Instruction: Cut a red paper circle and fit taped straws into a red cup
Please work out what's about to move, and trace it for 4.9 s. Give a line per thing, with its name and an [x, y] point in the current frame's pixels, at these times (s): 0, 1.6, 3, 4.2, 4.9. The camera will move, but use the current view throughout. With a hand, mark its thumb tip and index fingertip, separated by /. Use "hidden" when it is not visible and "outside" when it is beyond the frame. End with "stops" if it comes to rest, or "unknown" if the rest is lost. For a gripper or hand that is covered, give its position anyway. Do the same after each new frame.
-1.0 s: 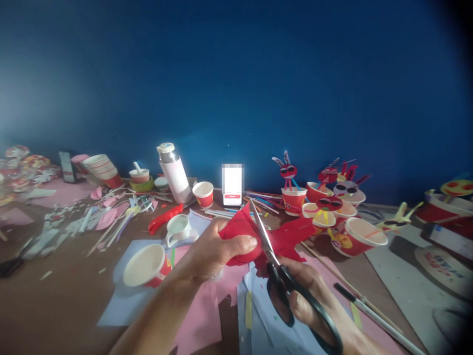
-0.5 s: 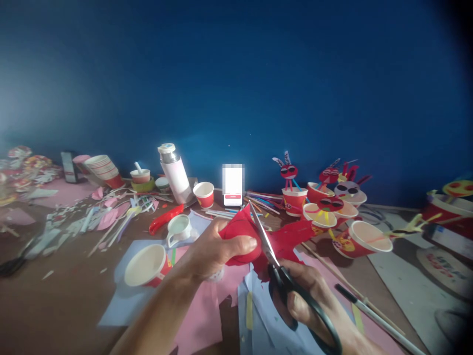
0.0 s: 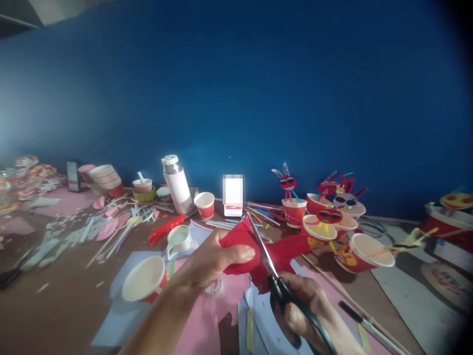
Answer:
red paper circle: [241, 248] [232, 256] [233, 258] [244, 241] [241, 243]
irregular red paper sheet: [282, 254] [264, 259] [262, 258] [280, 250] [278, 265]
left hand: [255, 249]/[242, 243] [245, 252]/[239, 250] [247, 251]/[245, 249] [251, 237]/[244, 232] [255, 242]/[253, 250]
right hand: [282, 309]/[271, 307] [279, 319]/[263, 295] [270, 312]/[263, 287] [285, 305]/[263, 284] [286, 309]/[262, 287]

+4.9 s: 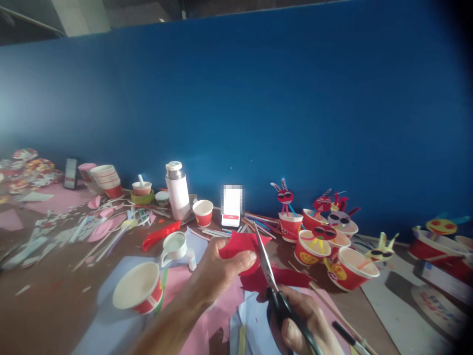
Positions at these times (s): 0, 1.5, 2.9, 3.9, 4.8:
red paper circle: [242, 253] [238, 258] [236, 265] [241, 258] hidden
left hand: [256, 253]/[252, 261] [249, 264]/[244, 246] [247, 272]/[238, 250] [257, 254]/[249, 257] unknown
right hand: [283, 323]/[259, 300] [279, 325]/[258, 303] [279, 331]/[257, 301] [280, 323]/[259, 310] [277, 332]/[258, 318]

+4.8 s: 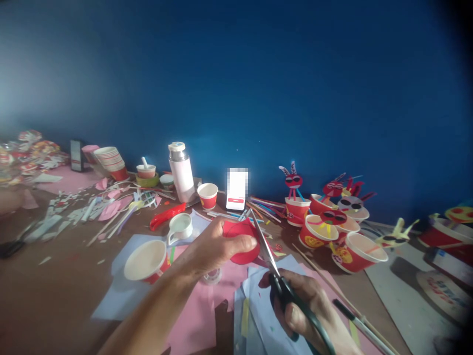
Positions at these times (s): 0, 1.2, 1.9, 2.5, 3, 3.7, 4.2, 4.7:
right hand: [284, 309]/[263, 294] [287, 314]/[262, 285] [289, 304]/[267, 288] [285, 308]/[267, 296] [284, 312]/[265, 292] [284, 313]/[263, 297] [280, 314]/[261, 284] [280, 316]/[264, 296]

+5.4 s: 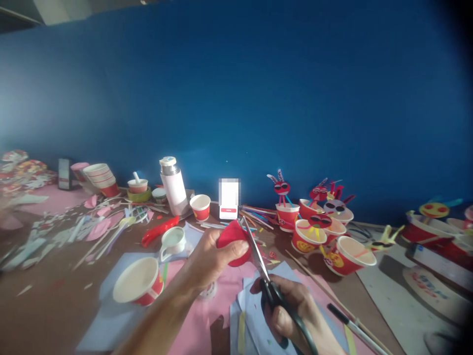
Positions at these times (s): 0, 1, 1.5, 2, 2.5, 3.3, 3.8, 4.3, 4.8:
red paper circle: [234, 245] [231, 249] [231, 249] [236, 244] [233, 246] [228, 250] [227, 250] stops
left hand: [249, 243]/[241, 254] [242, 250]/[238, 249] [243, 249]/[236, 251] [245, 241]/[241, 250] [242, 243]/[234, 254] [238, 247]/[227, 257] [236, 248]/[226, 254] [236, 252]/[234, 253] [234, 254]/[233, 256]
right hand: [272, 311]/[256, 299] [270, 317]/[255, 304] [268, 316]/[258, 310] [272, 310]/[257, 296] [273, 314]/[254, 299] [273, 319]/[254, 301] [269, 319]/[256, 307] [272, 318]/[257, 303] [265, 317]/[257, 311]

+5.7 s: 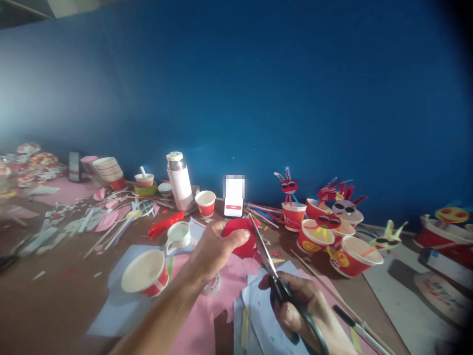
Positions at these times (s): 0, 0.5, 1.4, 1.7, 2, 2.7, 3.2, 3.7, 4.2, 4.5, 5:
black-handled scissors: [275, 278] [275, 280] [275, 283] [275, 284] [273, 284] [272, 288] [272, 287] [275, 286] [277, 289] [276, 288] [281, 290]
red paper circle: [239, 238] [239, 239] [239, 241] [238, 241] [235, 240] [235, 244] [233, 245] [232, 247] [232, 250] stops
left hand: [250, 231]/[245, 241] [248, 236]/[247, 246] [248, 237]/[243, 248] [246, 239]/[235, 247] [243, 237]/[236, 246] [239, 241]/[237, 239] [241, 242]/[237, 244] [240, 246]/[235, 245] [239, 250]/[232, 251] [238, 249]/[230, 253] [239, 250]/[235, 246]
right hand: [279, 305]/[267, 300] [281, 311]/[261, 292] [280, 316]/[263, 301] [279, 314]/[265, 306] [279, 314]/[264, 306] [279, 321]/[259, 303] [275, 321]/[259, 308] [278, 323]/[265, 306] [276, 324]/[266, 307] [276, 327]/[267, 311] [283, 330]/[279, 318]

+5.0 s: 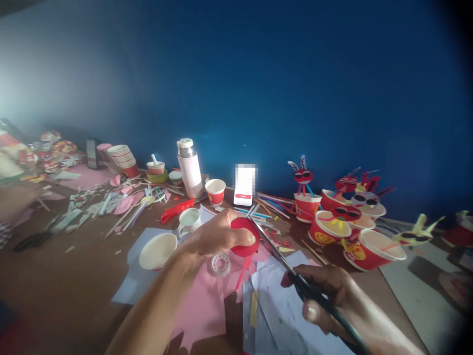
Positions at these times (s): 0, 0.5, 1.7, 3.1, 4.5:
black-handled scissors: [294, 277] [296, 276] [316, 313] [338, 314] hidden
red paper circle: [245, 238] hidden [242, 265] [273, 339] [271, 336]
right hand: [297, 315]/[292, 303] [299, 312]/[295, 304] [325, 347]/[312, 315] [363, 344]/[346, 323] unknown

